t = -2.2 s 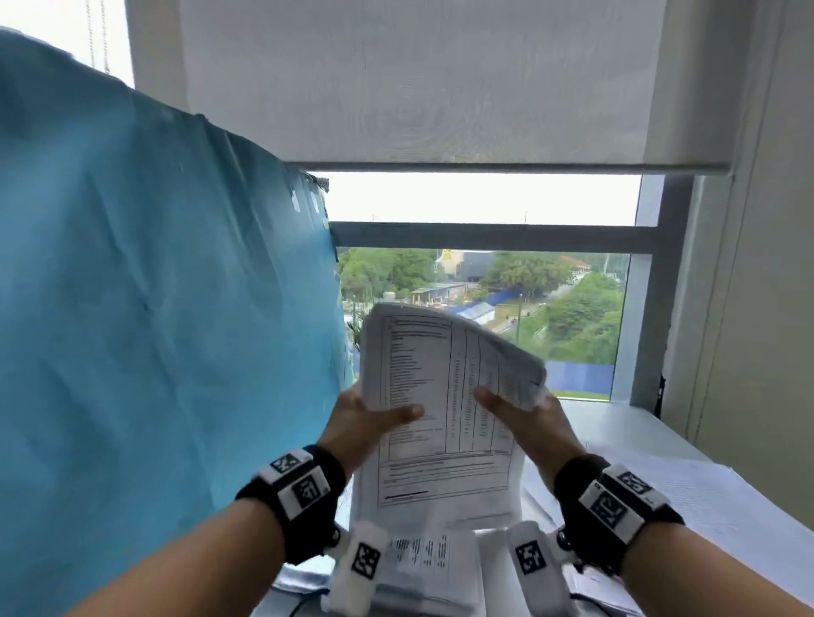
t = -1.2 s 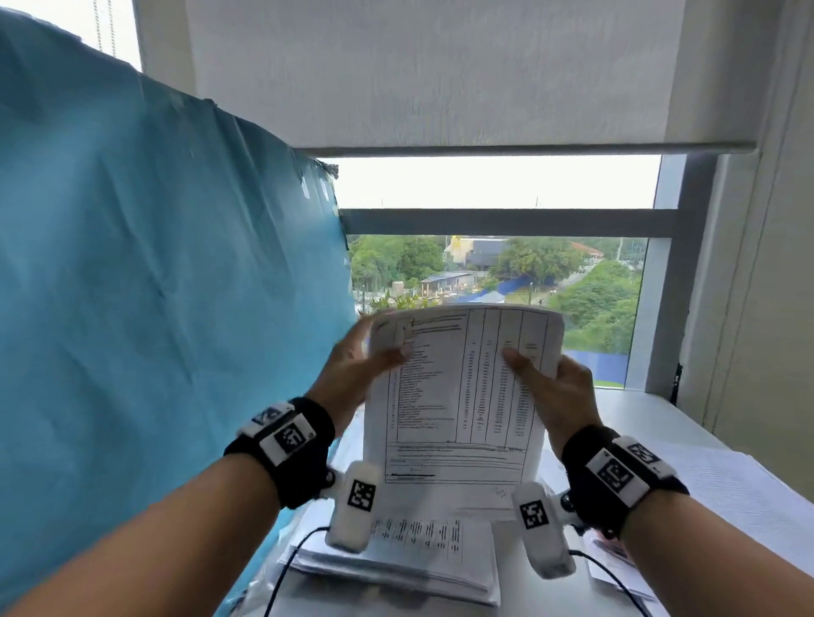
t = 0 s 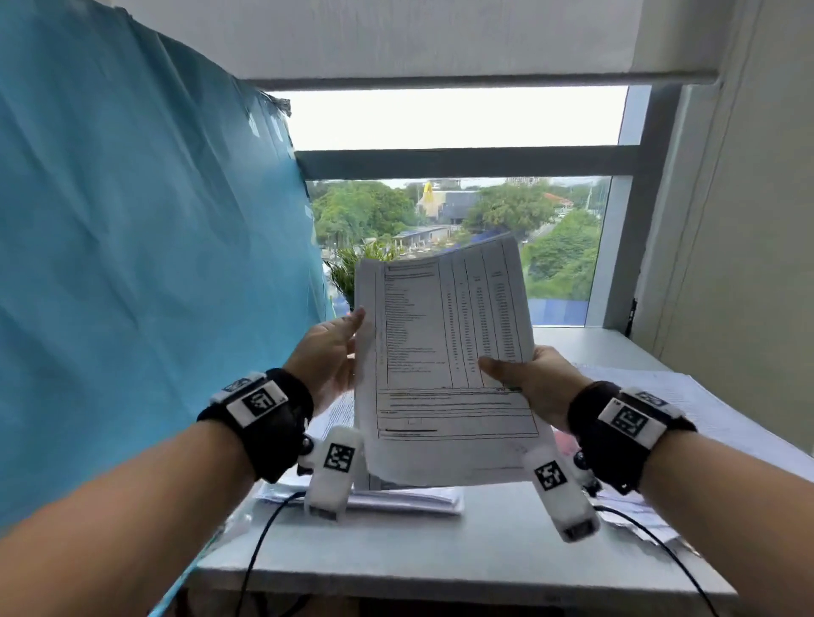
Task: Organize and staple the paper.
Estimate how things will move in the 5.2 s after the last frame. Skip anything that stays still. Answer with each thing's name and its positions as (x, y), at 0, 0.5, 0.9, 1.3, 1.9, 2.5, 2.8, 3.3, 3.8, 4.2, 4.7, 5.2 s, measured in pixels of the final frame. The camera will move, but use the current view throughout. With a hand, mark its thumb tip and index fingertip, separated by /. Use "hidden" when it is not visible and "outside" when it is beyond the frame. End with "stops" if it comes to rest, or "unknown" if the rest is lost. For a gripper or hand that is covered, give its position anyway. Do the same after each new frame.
pink stapler: (568, 445) (568, 445) (578, 427) (515, 283) (462, 281) (533, 405) (522, 478) (517, 487) stops
paper set with printed table form: (448, 366) (447, 445) (450, 457) (480, 475) (524, 483) (391, 383) (382, 409) (398, 425) (410, 420) stops
paper set with dense paragraphs: (706, 413) (706, 413) (706, 413) (706, 413) (706, 413) (706, 413) (706, 413) (706, 413) (656, 420) (648, 418) (569, 399) (542, 326)
left hand: (364, 310)/(383, 324) (375, 370)/(385, 379) (381, 381)/(397, 388) (408, 380)/(428, 387) (441, 390)/(453, 402) (342, 317)/(349, 323) (335, 348)/(338, 349) (404, 462)/(396, 418) (472, 459)/(470, 451) (496, 422)/(498, 427) (539, 407)/(542, 393) (452, 322)/(460, 330)
right hand: (476, 360)/(481, 352) (521, 417)/(543, 406) (551, 418)/(566, 424) (522, 243)/(534, 247) (456, 231)/(446, 266) (512, 381)/(532, 370) (491, 459)/(508, 442) (485, 465)/(523, 458) (604, 458)/(628, 447) (622, 391)/(627, 405) (575, 325)/(553, 339) (490, 512)/(495, 452)

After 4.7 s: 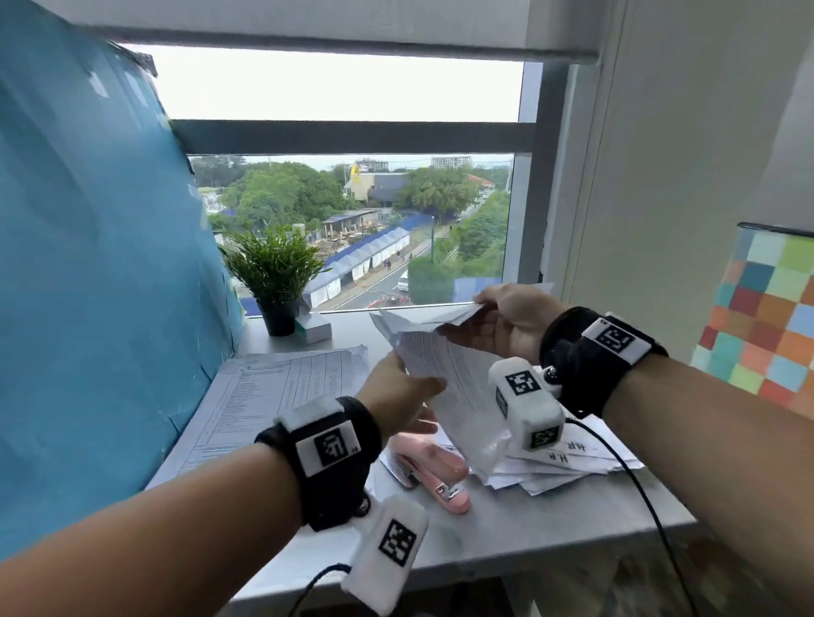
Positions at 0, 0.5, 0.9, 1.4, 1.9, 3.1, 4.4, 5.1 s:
pink stapler: (430, 471) (425, 468) (433, 455) (437, 410) (382, 407) (318, 419) (374, 412) (415, 420)
paper set with dense paragraphs: (458, 375) (429, 302) (374, 283) (395, 430) (388, 461) stops
left hand: (441, 385)/(443, 371) (347, 306)/(357, 314) (283, 259)/(303, 246) (310, 424)/(320, 403) (319, 463)/(307, 386) (319, 486)/(305, 426) (316, 487)/(299, 409) (323, 492)/(282, 461)
right hand: (473, 299)/(454, 315) (393, 499)/(403, 435) (425, 458)/(411, 435) (452, 425)/(392, 403) (371, 397)/(354, 390) (308, 444)/(311, 409) (332, 436)/(343, 415) (363, 431)/(365, 409)

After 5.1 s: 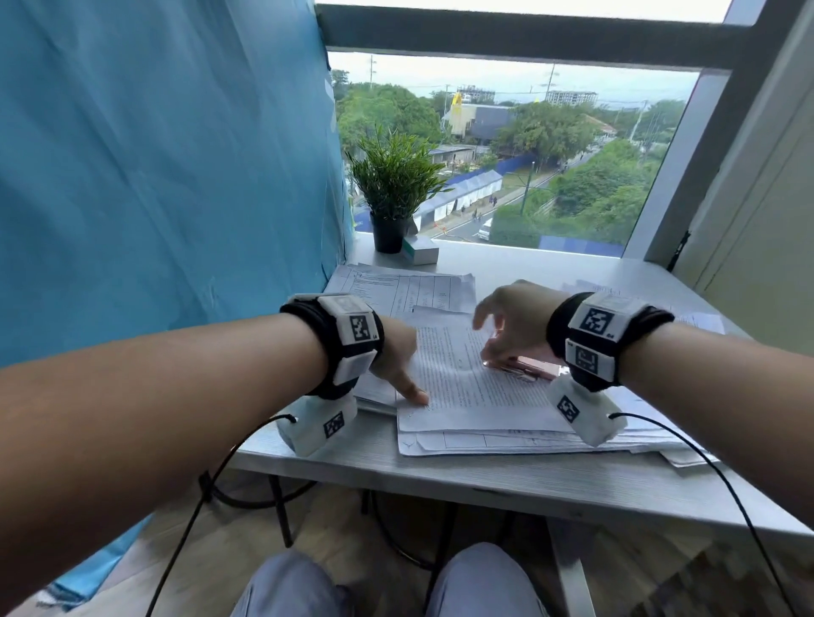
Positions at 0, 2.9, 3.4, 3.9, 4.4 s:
pink stapler: (524, 361) (524, 361) (527, 360) (452, 380) (436, 378)
left hand: (430, 401)/(391, 365) (398, 411)/(396, 363) (434, 406)/(437, 348) (430, 422)/(422, 357) (429, 430)/(420, 392)
right hand: (476, 355)/(479, 335) outside (512, 350)/(511, 330) (437, 388)/(434, 371) (416, 396)/(419, 363)

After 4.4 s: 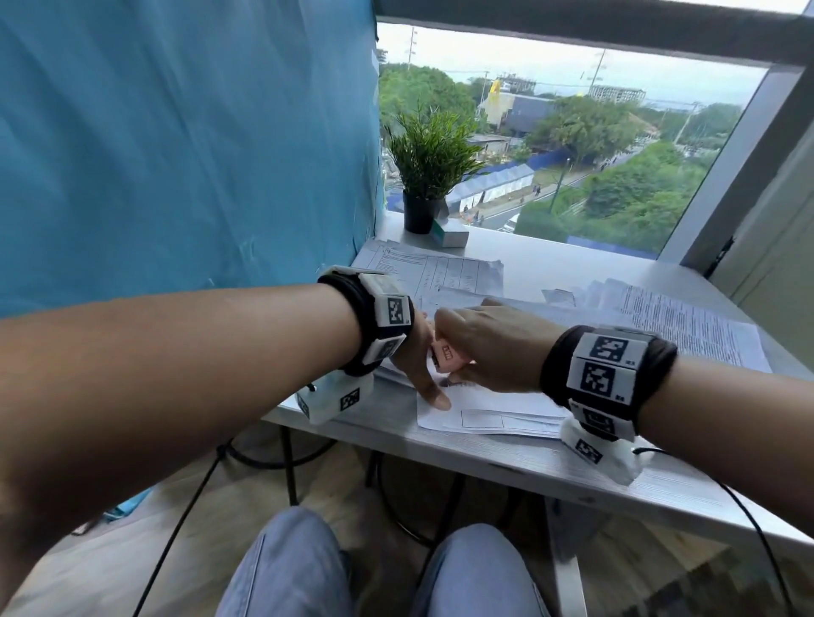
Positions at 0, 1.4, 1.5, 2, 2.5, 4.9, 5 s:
pink stapler: (458, 357) (499, 353) (511, 351) (558, 371) hidden (553, 363) (553, 363)
left hand: (448, 404)/(441, 369) (450, 404)/(452, 325) (448, 406)/(457, 322) stops
right hand: (439, 370)/(445, 337) (461, 358)/(466, 340) (471, 361)/(477, 340) (509, 371)/(529, 345) (483, 377)/(477, 367) outside (684, 615)/outside

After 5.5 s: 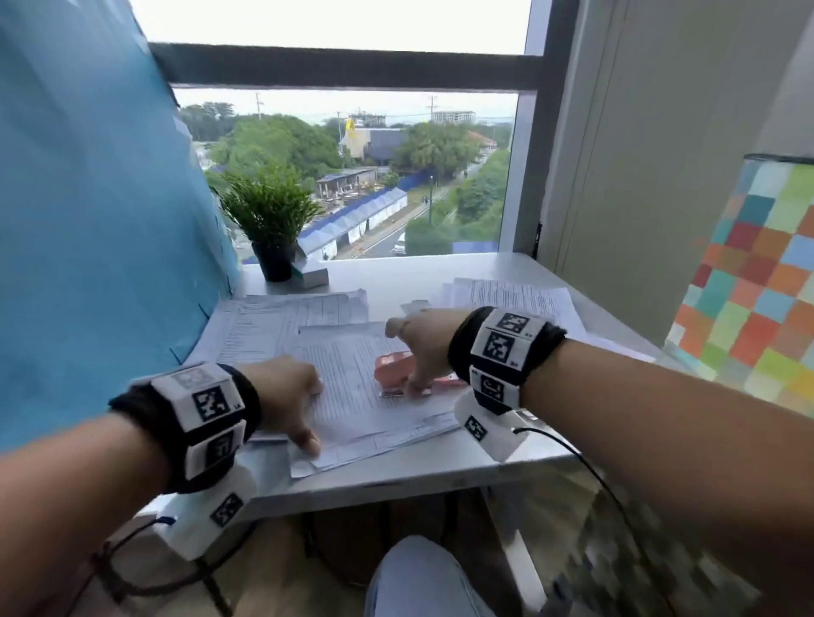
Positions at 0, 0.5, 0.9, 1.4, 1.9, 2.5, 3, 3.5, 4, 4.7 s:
pink stapler: (410, 374) (402, 372) (459, 329) hidden hidden (468, 345) stops
paper set with dense paragraphs: (375, 397) (388, 385) (357, 300) (333, 254) (332, 254) (324, 252) (318, 253) (321, 243) (327, 256) (300, 252)
left hand: (323, 457)/(310, 403) (338, 377)/(330, 369) (277, 242)/(281, 240) (237, 123)/(251, 134) (285, 220)/(269, 203) (266, 195)/(275, 188) (258, 189)/(276, 200) (178, 135)/(282, 169) (290, 242)/(292, 235) (251, 250)/(261, 254)
right hand: (406, 399)/(397, 343) (407, 409)/(411, 367) (454, 337)/(457, 327) (378, 212)/(388, 200) (360, 211)/(364, 211) (390, 128)/(423, 101) (353, 169)/(364, 181) (363, 182)/(371, 174) (361, 227)/(366, 215) (437, 344)/(437, 317)

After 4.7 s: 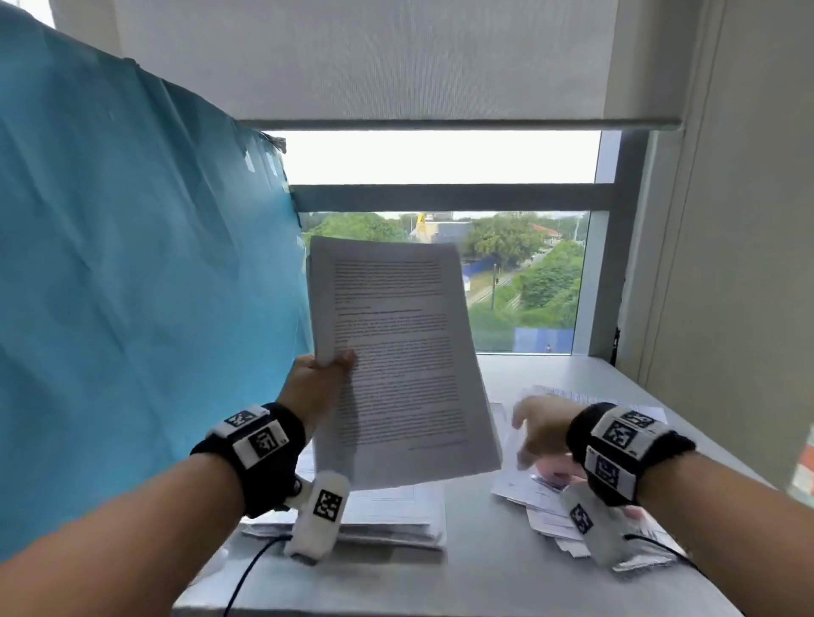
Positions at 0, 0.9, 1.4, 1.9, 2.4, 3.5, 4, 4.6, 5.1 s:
pink stapler: (566, 473) (493, 303) (475, 298) (507, 390) (497, 512) stops
paper set with dense paragraphs: (397, 365) (500, 511) (522, 532) (377, 415) (383, 456) (385, 443) stops
paper set with bold printed lines: (585, 426) (585, 426) (585, 426) (585, 426) (585, 426) (585, 426) (571, 418) (520, 422) (460, 394)
left hand: (352, 357)/(360, 360) (440, 447)/(449, 470) (461, 456)/(460, 486) (333, 388)/(312, 391) (391, 473)/(374, 412) (405, 496)/(414, 468) (480, 429)/(462, 446) (450, 433)/(477, 410) (375, 416)/(392, 393)
right hand: (517, 462)/(516, 430) (496, 268)/(485, 279) (473, 252)/(462, 294) (477, 373)/(488, 386) (466, 529)/(486, 502) (557, 507)/(567, 494) (554, 362)/(558, 370) (482, 381)/(483, 399) (519, 512)/(495, 501)

